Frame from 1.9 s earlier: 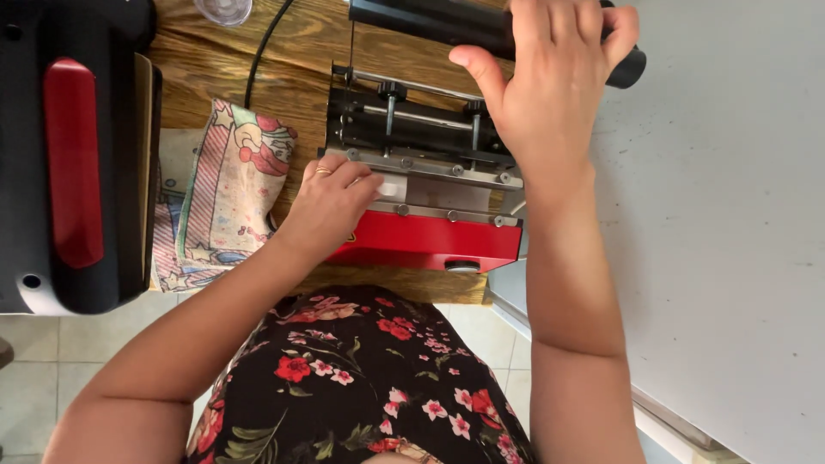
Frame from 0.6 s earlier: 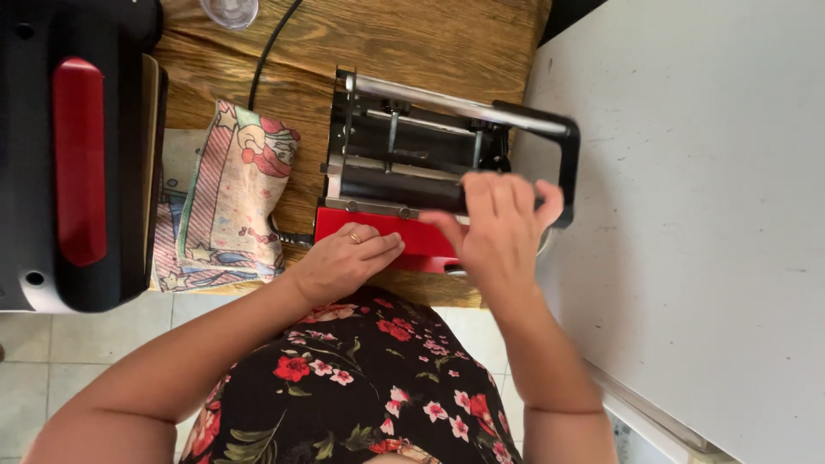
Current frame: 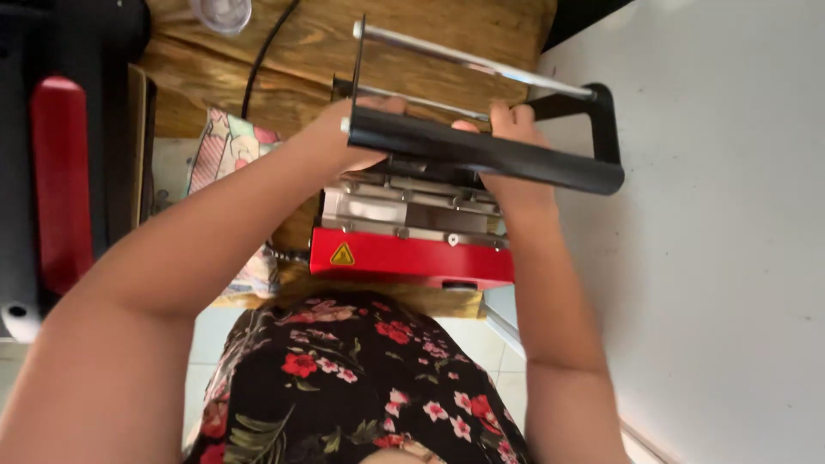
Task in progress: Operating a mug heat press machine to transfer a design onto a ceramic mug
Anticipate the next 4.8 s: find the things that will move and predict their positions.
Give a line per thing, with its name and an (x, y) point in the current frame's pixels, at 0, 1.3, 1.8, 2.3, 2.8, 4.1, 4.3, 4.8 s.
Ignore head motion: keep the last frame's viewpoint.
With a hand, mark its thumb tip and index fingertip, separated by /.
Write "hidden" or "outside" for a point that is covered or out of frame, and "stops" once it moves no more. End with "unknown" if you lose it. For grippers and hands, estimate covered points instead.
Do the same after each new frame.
press lever with black grip: (483, 151) (483, 151) (483, 151) (483, 151) (483, 151) (448, 245) (480, 157) (485, 146)
black pressure adjustment knob: hidden hidden (471, 131) hidden hidden (477, 170) hidden hidden
left hand: (417, 108)/(406, 105) (402, 124)/(394, 143) (434, 129)/(409, 139) (427, 127)/(409, 133) (428, 127)/(417, 122) (396, 296)/(409, 284) (406, 303)/(412, 287) (415, 106)/(414, 96)
right hand: (462, 131)/(493, 130) (470, 136)/(485, 147) (448, 125)/(471, 146) (449, 131)/(476, 146) (478, 138)/(473, 122) (425, 256)/(456, 218) (444, 173)/(488, 129) (456, 124)/(476, 127)

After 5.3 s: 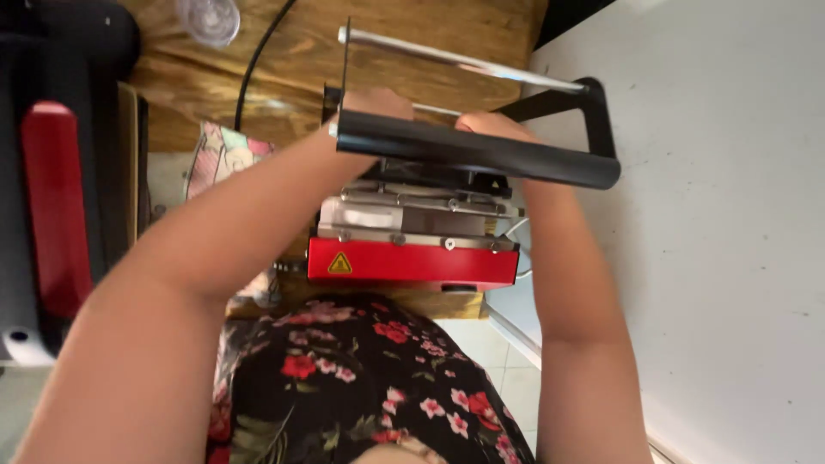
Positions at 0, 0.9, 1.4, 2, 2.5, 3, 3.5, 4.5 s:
press lever with black grip: (476, 151) (476, 151) (476, 151) (476, 151) (476, 151) (480, 144) (443, 262) (491, 109)
left hand: (408, 110)/(401, 117) (405, 130)/(394, 135) (388, 127)/(376, 134) (346, 186)/(339, 185) (377, 172)/(371, 166) (395, 188)/(392, 175) (364, 345)/(380, 301) (375, 257)/(365, 267)
right hand: (450, 141)/(461, 141) (459, 139)/(471, 151) (454, 131)/(458, 135) (464, 140)/(473, 134) (455, 253)/(443, 241) (472, 150)/(489, 142) (427, 276)/(443, 249) (470, 170)/(503, 125)

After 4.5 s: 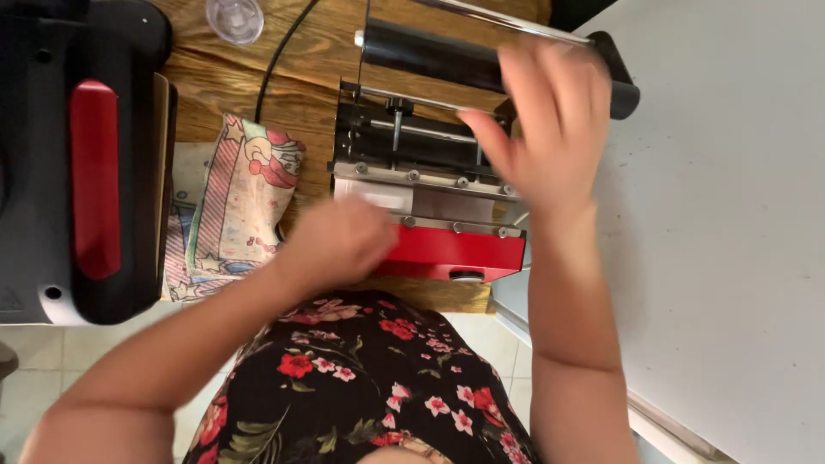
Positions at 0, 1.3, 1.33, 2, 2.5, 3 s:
press lever with black grip: (495, 71) (502, 86) (502, 86) (502, 86) (472, 184) (451, 234)
left hand: (385, 224)/(375, 236) (424, 96)/(410, 113) (423, 96)/(406, 116) (418, 164)/(417, 153) (407, 278)/(420, 274) (401, 282)/(419, 272)
right hand: (475, 123)/(506, 83) (470, 104)/(479, 109) (469, 104)/(477, 105) (459, 165)/(458, 175) (452, 201)/(473, 170) (451, 267)/(464, 231)

